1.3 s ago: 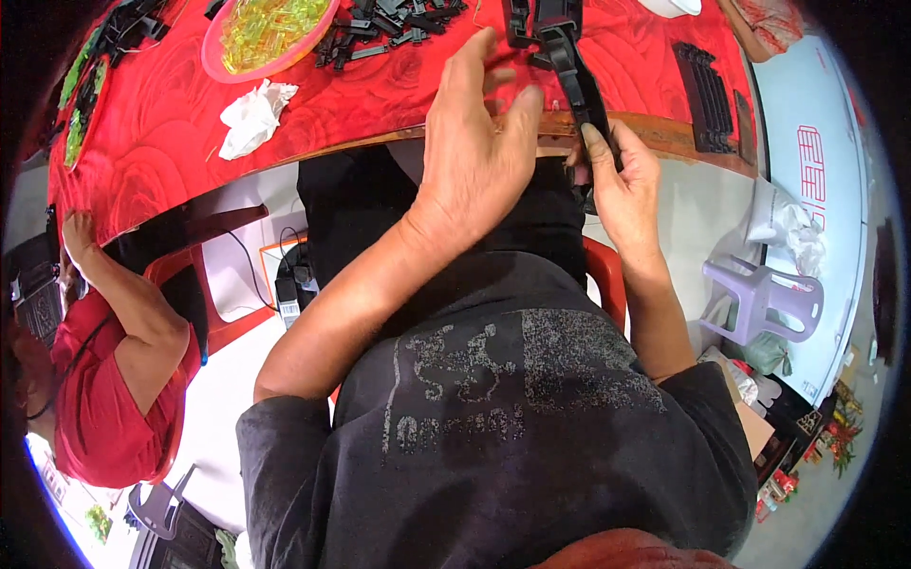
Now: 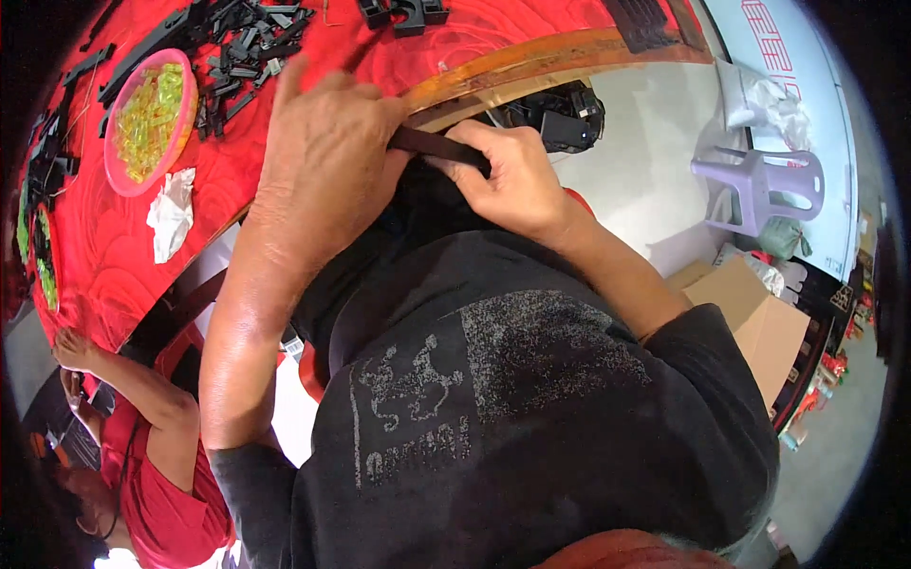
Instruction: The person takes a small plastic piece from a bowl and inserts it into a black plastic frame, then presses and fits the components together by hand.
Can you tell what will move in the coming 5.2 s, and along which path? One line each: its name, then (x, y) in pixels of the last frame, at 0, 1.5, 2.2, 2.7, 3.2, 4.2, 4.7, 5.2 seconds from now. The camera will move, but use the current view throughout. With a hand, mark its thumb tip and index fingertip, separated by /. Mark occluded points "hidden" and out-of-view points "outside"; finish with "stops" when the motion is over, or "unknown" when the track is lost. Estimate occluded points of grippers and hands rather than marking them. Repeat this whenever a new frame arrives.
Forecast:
long black plastic frame: (434, 145) (472, 156) (478, 151) (480, 152) (487, 155) (490, 146) (493, 150) (486, 161)
left hand: (389, 145)/(387, 124) (427, 166)/(428, 151) (441, 162)/(433, 144) (444, 165)/(434, 149) (447, 169)/(436, 153) (445, 154)/(434, 146) (461, 165)/(435, 148) (459, 184)/(437, 169)
right hand: (442, 159)/(440, 144) (473, 172)/(479, 165) (477, 170)/(487, 163) (479, 169)/(489, 166) (489, 171)/(501, 169) (488, 162)/(500, 163) (490, 166)/(498, 162) (485, 180)/(490, 170)

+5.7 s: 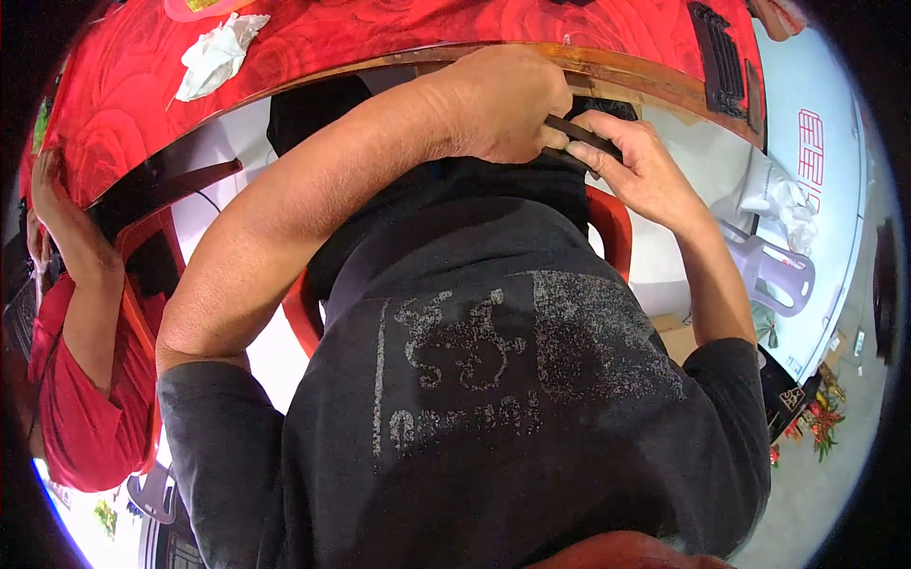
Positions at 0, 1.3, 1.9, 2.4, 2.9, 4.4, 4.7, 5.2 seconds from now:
long black plastic frame: (581, 134) (584, 136) (594, 132) (586, 123) (589, 122) (598, 112) (596, 115) (601, 129)
left hand: (547, 139)/(533, 120) (560, 146)/(538, 123) (565, 132)/(559, 108) (543, 124)/(549, 82) (547, 122)/(546, 85) (558, 106)/(543, 81) (560, 106)/(564, 73) (558, 121)/(556, 83)
right hand: (570, 149)/(570, 140) (576, 149)/(573, 142) (580, 145)/(578, 133) (581, 132)/(578, 134) (575, 128)/(572, 130) (574, 110)/(573, 113) (581, 115)/(572, 113) (605, 143)/(584, 105)

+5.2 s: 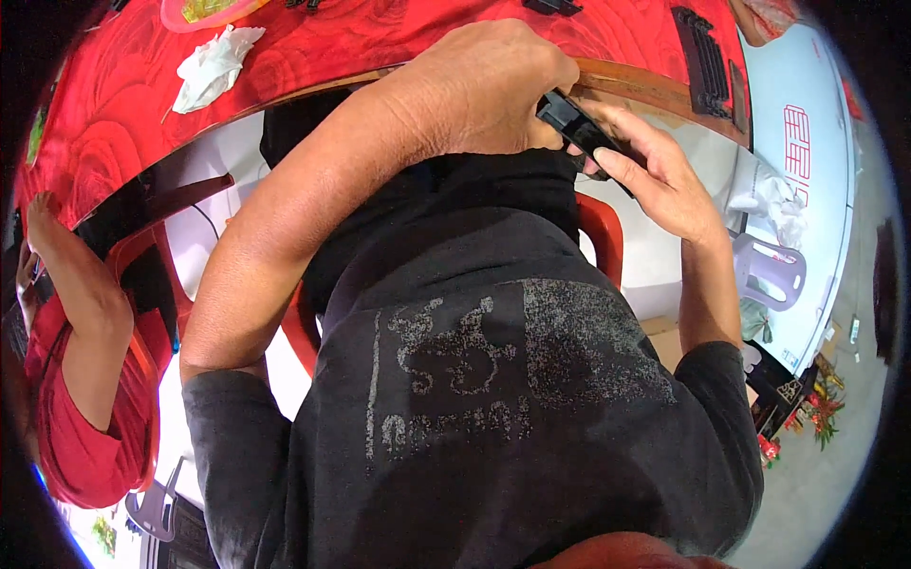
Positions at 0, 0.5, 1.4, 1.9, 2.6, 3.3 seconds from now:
long black plastic frame: (591, 138) (588, 133) (580, 99) (582, 105) (587, 92) (605, 85)
left hand: (549, 132)/(546, 94) (535, 132)/(541, 89) (570, 139)/(568, 108) (575, 183)/(570, 108) (585, 197)/(583, 112) (607, 211)/(618, 180)
right hand: (594, 152)/(574, 115) (593, 143)/(586, 136) (587, 122)/(578, 113) (582, 122)/(580, 109) (586, 116)/(587, 105) (595, 98)/(589, 98)

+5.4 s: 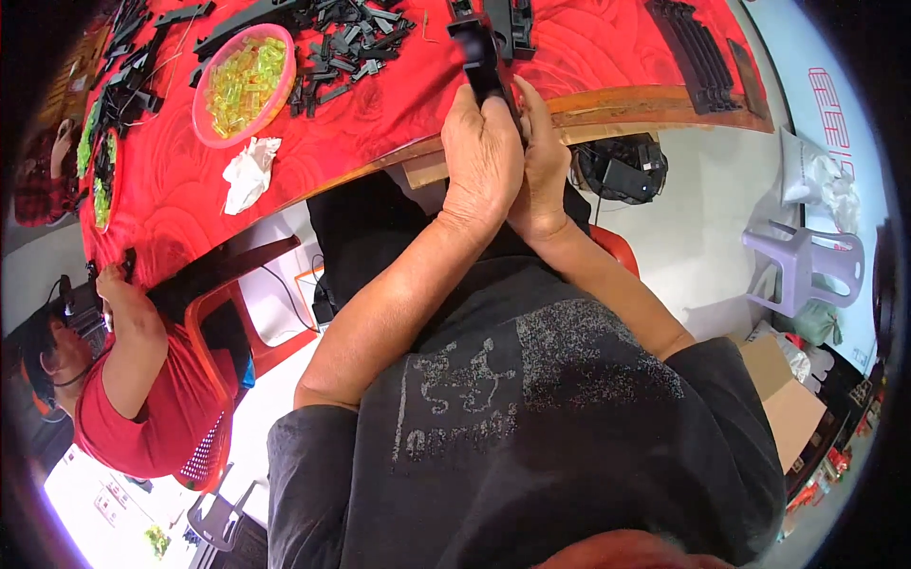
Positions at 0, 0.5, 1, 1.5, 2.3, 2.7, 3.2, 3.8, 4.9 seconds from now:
long black plastic frame: (498, 102) (524, 92) (565, 96) (569, 94) (570, 95) (588, 96) (606, 102) (611, 103) (597, 111)
left hand: (492, 96)/(504, 104) (524, 103)/(523, 110) (567, 109)/(557, 104) (565, 104)/(555, 99) (568, 116)/(553, 81) (561, 166)/(560, 95) (562, 189)/(593, 118) (585, 188)/(599, 109) (570, 197)/(586, 104)
right hand: (487, 132)/(521, 80) (513, 120)/(538, 85) (550, 115)/(566, 88) (559, 106)/(557, 88) (595, 98)/(560, 83) (621, 85)/(577, 75) (668, 62)/(616, 31) (659, 65)/(616, 32) (645, 69)/(603, 37)

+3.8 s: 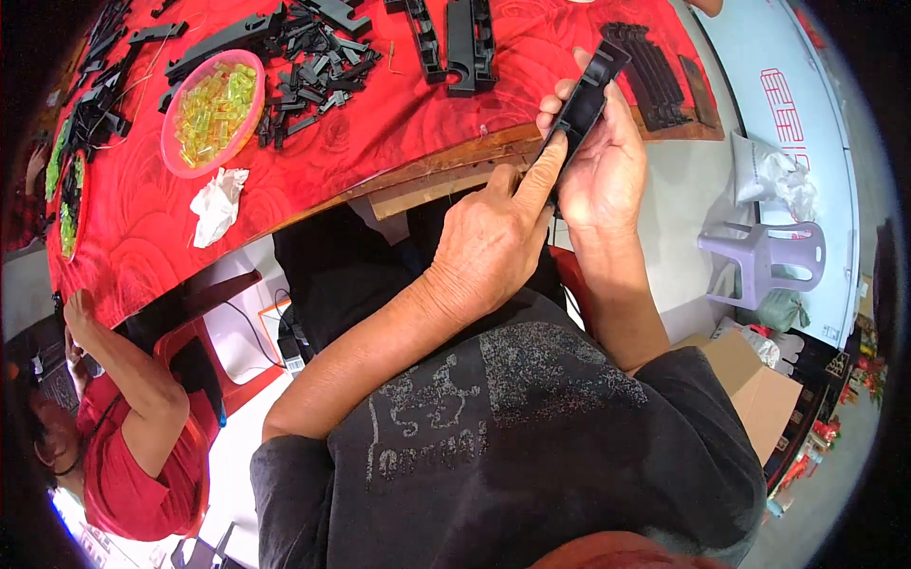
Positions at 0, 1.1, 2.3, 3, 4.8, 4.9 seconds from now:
long black plastic frame: (569, 128) (556, 136) (562, 149) (546, 150) (564, 152) (564, 152)
left hand: (546, 210)/(559, 135) (533, 220)/(548, 131) (534, 233)/(549, 156) (523, 225)/(538, 153) (523, 234)/(549, 161) (522, 234)/(549, 160)
right hand: (615, 90)/(575, 59) (602, 94)/(562, 65) (613, 92)/(564, 70) (590, 93)/(545, 77) (627, 91)/(580, 66) (626, 91)/(578, 66)

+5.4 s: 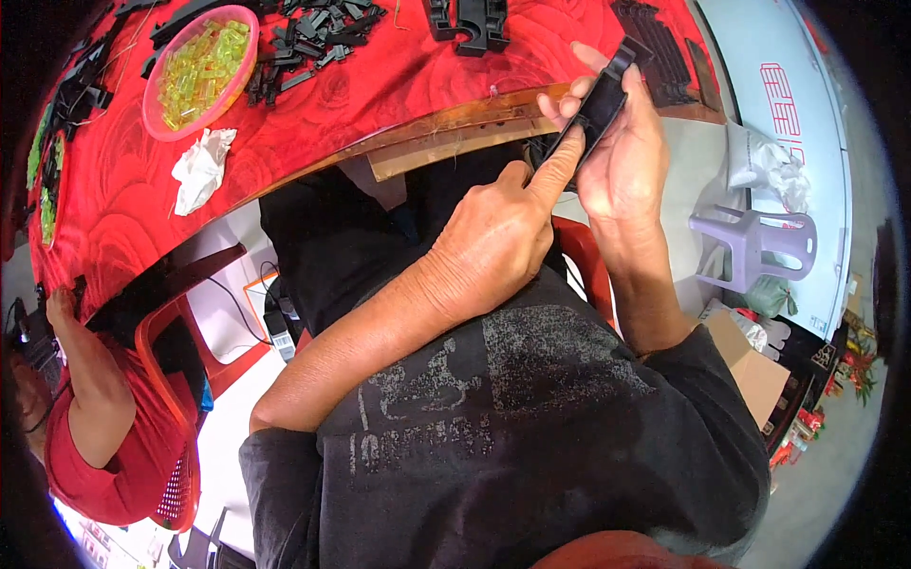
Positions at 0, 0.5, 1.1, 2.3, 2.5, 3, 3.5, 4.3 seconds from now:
long black plastic frame: (585, 128) (584, 132) (590, 137) (571, 132) (561, 136) (573, 140) (577, 139) (573, 150)
left hand: (537, 217)/(571, 132) (542, 221)/(571, 133) (547, 227)/(574, 145) (538, 184)/(570, 114) (535, 177)/(560, 119) (544, 188)/(561, 140) (553, 225)/(566, 148) (545, 213)/(562, 145)
right hand: (637, 74)/(574, 52) (634, 78)/(568, 60) (638, 83)/(580, 62) (616, 62)/(559, 58) (598, 62)/(541, 63) (612, 60)/(556, 57) (625, 64)/(568, 62) (612, 91)/(575, 94)

